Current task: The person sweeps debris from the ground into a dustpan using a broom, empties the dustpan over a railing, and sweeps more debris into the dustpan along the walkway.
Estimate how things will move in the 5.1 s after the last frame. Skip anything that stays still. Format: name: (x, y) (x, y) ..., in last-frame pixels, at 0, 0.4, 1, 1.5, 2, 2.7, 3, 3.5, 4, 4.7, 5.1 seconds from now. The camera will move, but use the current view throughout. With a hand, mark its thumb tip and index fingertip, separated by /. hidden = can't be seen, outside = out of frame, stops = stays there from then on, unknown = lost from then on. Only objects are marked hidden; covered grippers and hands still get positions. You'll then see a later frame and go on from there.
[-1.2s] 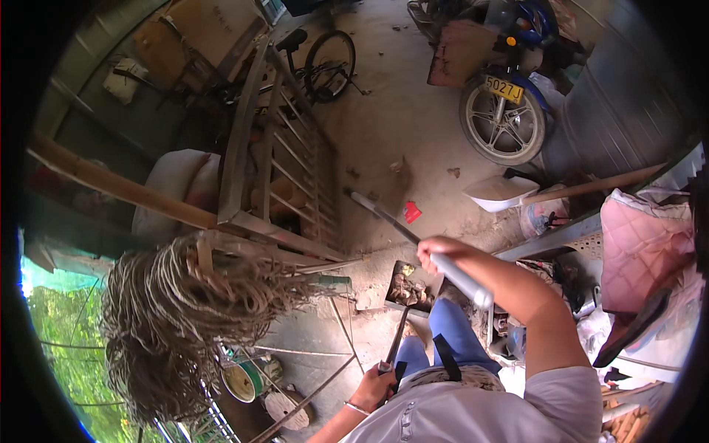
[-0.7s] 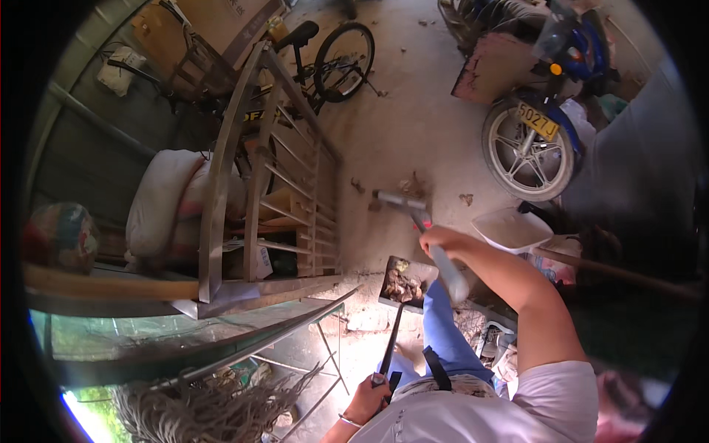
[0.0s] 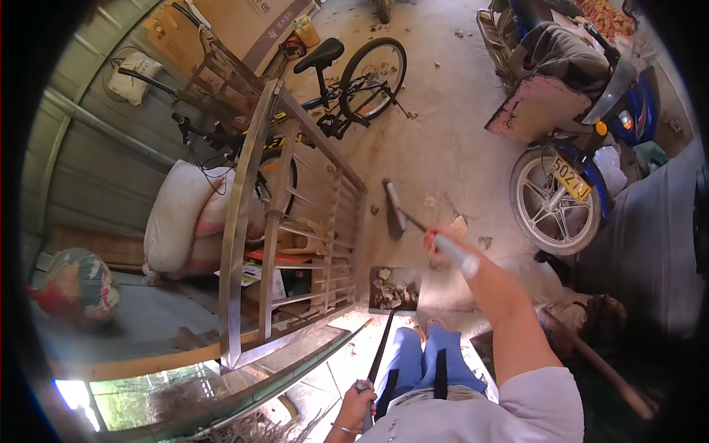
broom with silver handle: (421, 227) (454, 259) (490, 235) (521, 263) (493, 206) (460, 142) (435, 132) (428, 133) (408, 112) (419, 123) (432, 155)
long-handled dark dustpan: (394, 292) (383, 272) (400, 265) (415, 245) (417, 244) (391, 212) (388, 201) (383, 189) (396, 166) (401, 171) (393, 186)
left hand: (376, 394)/(372, 389) (367, 372)/(363, 366) (374, 349)/(370, 344) (371, 330)/(368, 325) (373, 322)/(367, 316) (372, 286)/(367, 283) (369, 270)/(367, 268) (389, 256)/(386, 255) (401, 235)/(398, 236) (417, 253)/(411, 254) (419, 267)/(414, 268)
right hand: (427, 233)/(433, 237) (485, 288)/(492, 288) (501, 273)/(503, 278) (533, 281)/(536, 285) (504, 252)/(505, 255) (466, 156)/(468, 156) (453, 151)/(462, 149) (445, 138)/(450, 137) (419, 112)/(417, 116) (440, 126)/(449, 126) (454, 154)/(457, 153)

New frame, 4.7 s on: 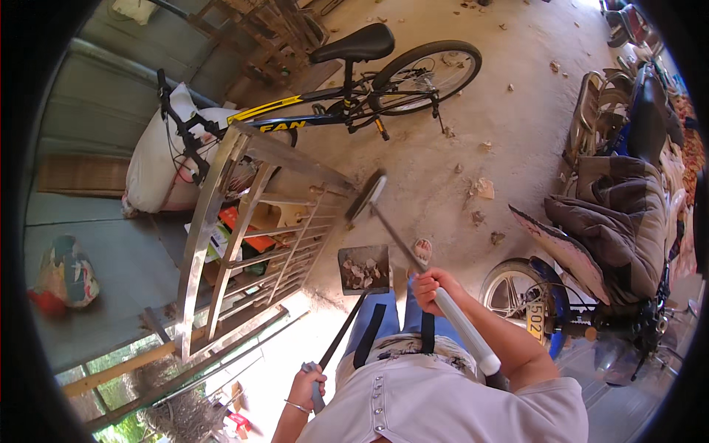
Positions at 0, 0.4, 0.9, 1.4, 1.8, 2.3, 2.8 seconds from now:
broom with silver handle: (408, 253) (411, 264) (469, 218) (512, 155) (535, 202) (506, 238) (531, 147)
long-handled dark dustpan: (364, 274) (348, 287) (368, 263) (422, 205) (456, 167) (463, 132) (456, 115)
pinkish paper scrap: (485, 188) (485, 188) (485, 188) (485, 188) (485, 188) (485, 188) (504, 124)
left hand: (324, 377)/(320, 373) (321, 384)/(319, 381) (327, 359)/(326, 355) (364, 311)/(359, 306) (392, 243)/(389, 237) (398, 183)/(397, 176) (397, 150)/(396, 143)
right hand: (425, 274)/(434, 279) (432, 278)/(435, 281) (467, 260)/(474, 264) (513, 168)/(519, 172) (539, 243)/(547, 251) (501, 233)/(506, 242) (533, 167)/(537, 176)

